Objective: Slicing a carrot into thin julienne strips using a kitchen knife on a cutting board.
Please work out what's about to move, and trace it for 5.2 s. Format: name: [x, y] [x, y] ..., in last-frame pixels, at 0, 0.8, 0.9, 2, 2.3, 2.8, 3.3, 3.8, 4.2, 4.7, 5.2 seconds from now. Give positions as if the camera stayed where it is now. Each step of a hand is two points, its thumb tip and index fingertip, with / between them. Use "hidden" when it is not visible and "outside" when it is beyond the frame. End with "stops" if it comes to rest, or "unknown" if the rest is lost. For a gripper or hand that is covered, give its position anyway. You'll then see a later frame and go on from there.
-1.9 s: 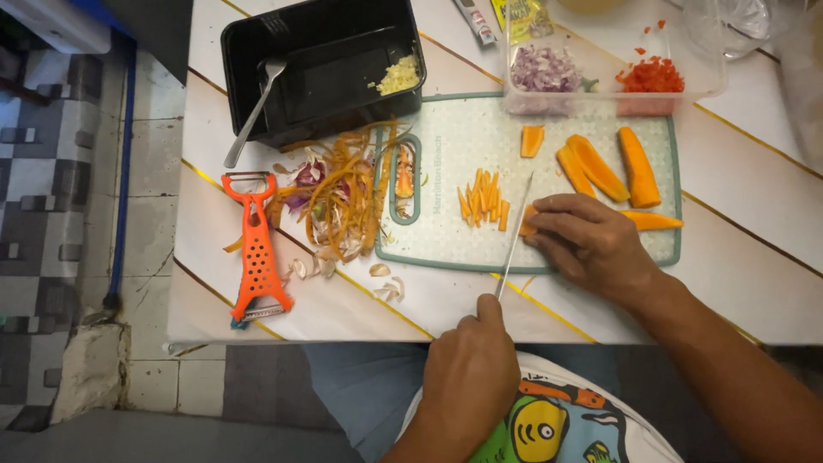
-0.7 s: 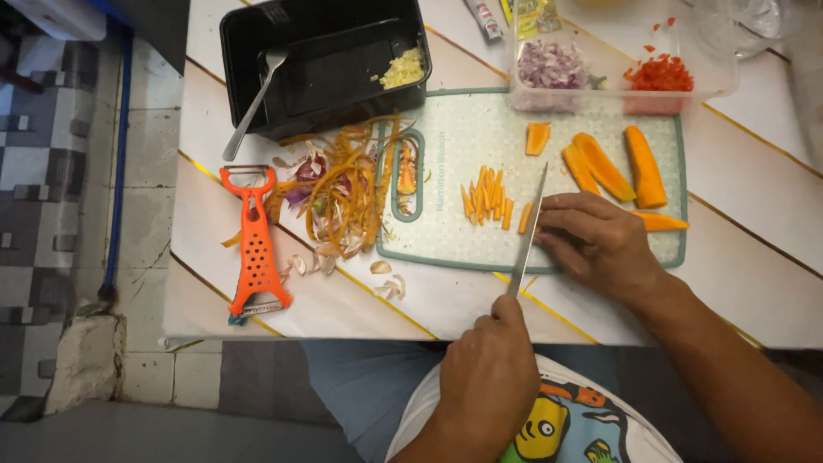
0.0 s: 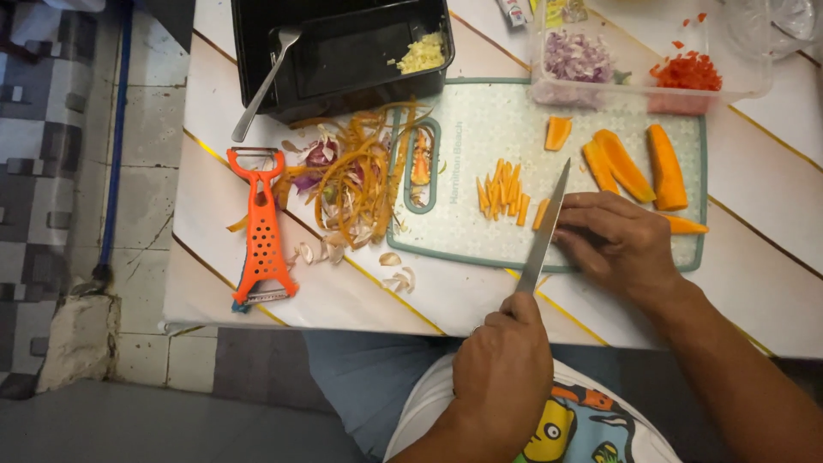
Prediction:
left hand: [514, 324]/[503, 316] [508, 341]/[514, 324] [508, 341]/[515, 321] [507, 338]/[514, 323] [508, 342]/[515, 323] [512, 322]/[506, 323] [508, 324]/[504, 322] [513, 321]/[506, 322] stops

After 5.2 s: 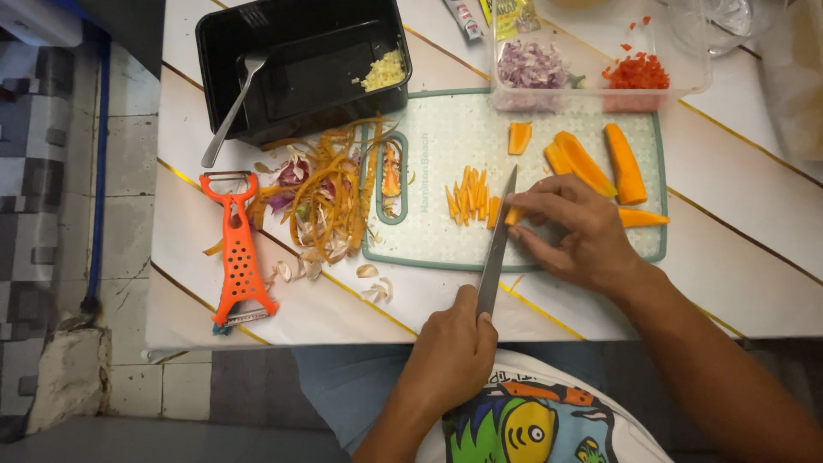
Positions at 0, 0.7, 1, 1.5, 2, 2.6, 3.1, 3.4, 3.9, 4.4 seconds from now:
kitchen knife: [495, 244] [493, 242] [493, 241] [496, 240] [498, 232] [520, 232] [511, 233] [511, 232] [511, 232] [505, 230]
left hand: [487, 316]/[477, 324] [482, 316]/[473, 324] [484, 314]/[474, 322] [485, 315]/[476, 317] [483, 314]/[477, 314] [495, 326]/[489, 318] [486, 337]/[491, 323] [485, 341]/[491, 319] [481, 342]/[490, 321] [479, 330]/[478, 292]
right hand: [514, 230]/[510, 201] [535, 228]/[532, 219] [541, 223]/[517, 215] [521, 237]/[531, 217] [519, 230]/[524, 208] [523, 229]/[528, 210] [516, 229]/[522, 210] stops

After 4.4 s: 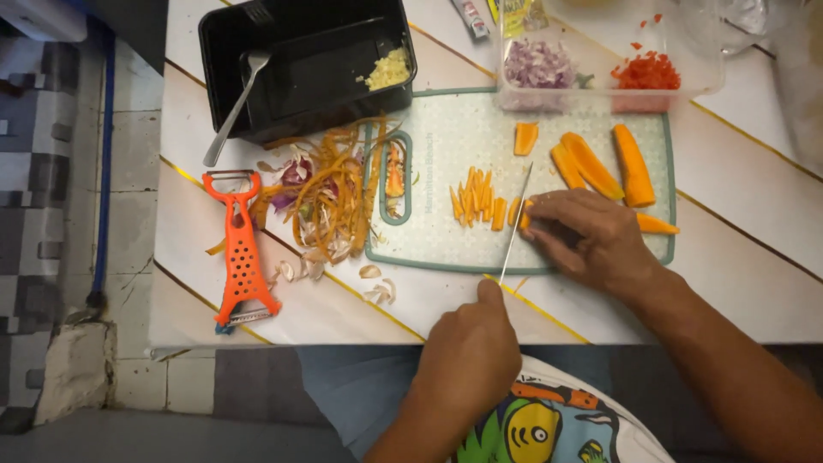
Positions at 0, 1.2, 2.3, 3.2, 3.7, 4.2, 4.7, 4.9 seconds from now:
left hand: [486, 333]/[485, 294] [499, 340]/[499, 324] [488, 342]/[495, 320] [488, 338]/[494, 318] [492, 328]/[487, 326] stops

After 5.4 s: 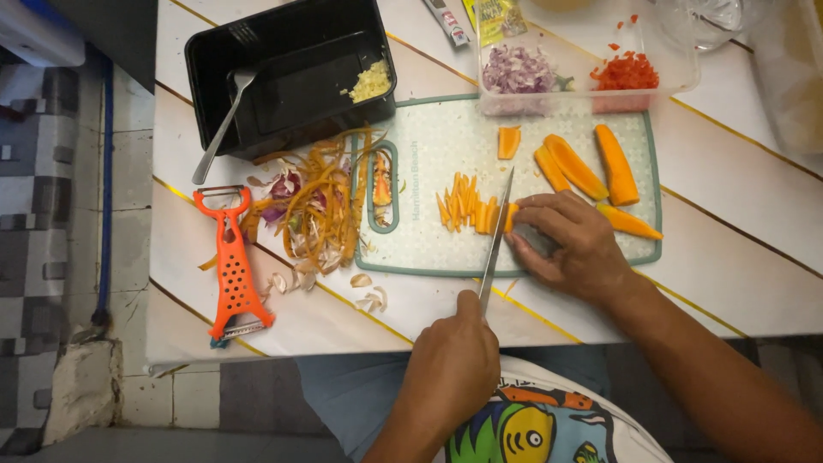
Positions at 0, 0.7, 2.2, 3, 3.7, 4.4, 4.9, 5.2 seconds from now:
left hand: [483, 326]/[477, 326] [483, 323]/[477, 323] [482, 325]/[477, 318] [479, 342]/[484, 327] [482, 347]/[486, 321] [485, 343]/[489, 321] [485, 316]/[481, 313] [482, 304]/[477, 307]

